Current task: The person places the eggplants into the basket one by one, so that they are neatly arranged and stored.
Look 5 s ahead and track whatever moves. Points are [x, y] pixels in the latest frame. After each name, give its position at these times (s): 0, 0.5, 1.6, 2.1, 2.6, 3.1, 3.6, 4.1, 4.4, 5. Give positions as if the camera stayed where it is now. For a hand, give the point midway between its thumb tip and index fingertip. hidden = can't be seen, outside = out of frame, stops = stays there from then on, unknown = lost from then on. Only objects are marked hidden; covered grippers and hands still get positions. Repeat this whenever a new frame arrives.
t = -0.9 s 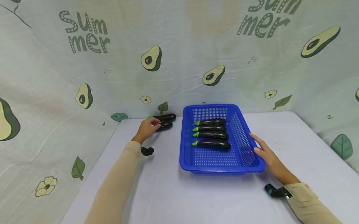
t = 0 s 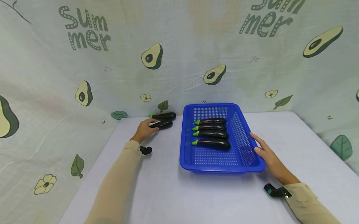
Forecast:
dark purple eggplant with green stem: [161, 125] [161, 125] [163, 125] [166, 123] [168, 122] [170, 121] [173, 119] [179, 120] [183, 120] [189, 123]
left hand: [157, 125] [158, 126] [161, 127] [164, 125] [165, 124] [167, 124] [170, 122] [176, 122] [180, 123] [185, 125]

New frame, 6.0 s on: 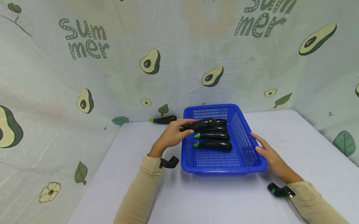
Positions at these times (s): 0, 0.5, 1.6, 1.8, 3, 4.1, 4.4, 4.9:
dark purple eggplant with green stem: [198, 125] [204, 121] [210, 123] [211, 124] [214, 132] [215, 145] [215, 148] [215, 150]
left hand: [196, 127] [201, 123] [210, 127] [211, 129] [213, 136] [213, 148] [214, 149] [215, 151]

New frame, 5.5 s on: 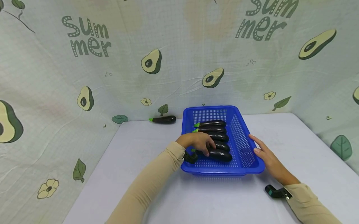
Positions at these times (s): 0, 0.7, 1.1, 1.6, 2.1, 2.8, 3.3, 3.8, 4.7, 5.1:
left hand: [214, 154] [213, 154] [212, 152] [201, 126] [181, 119] [168, 122] [166, 120] [169, 120] stops

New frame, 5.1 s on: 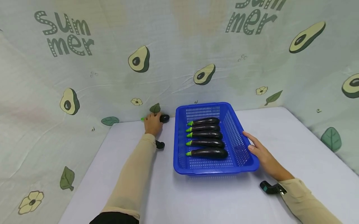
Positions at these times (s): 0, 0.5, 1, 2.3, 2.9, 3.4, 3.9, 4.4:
dark purple eggplant with green stem: [158, 118] [159, 117] [160, 119] [168, 119] [173, 118] [175, 118] [179, 120] [185, 123]
left hand: [162, 118] [162, 116] [164, 116] [176, 118] [181, 116] [184, 115] [188, 117] [194, 121]

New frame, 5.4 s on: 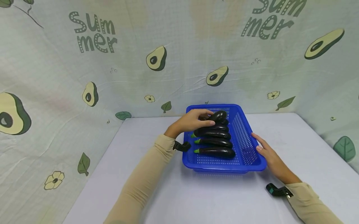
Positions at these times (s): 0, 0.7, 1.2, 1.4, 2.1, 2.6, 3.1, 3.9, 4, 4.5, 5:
dark purple eggplant with green stem: [211, 121] [213, 128] [214, 134] [214, 135] [216, 135] [216, 142] [216, 146] [217, 151] [217, 151] [218, 152] [220, 160]
left hand: [216, 120] [218, 129] [218, 134] [219, 135] [221, 136] [221, 142] [222, 146] [223, 152] stops

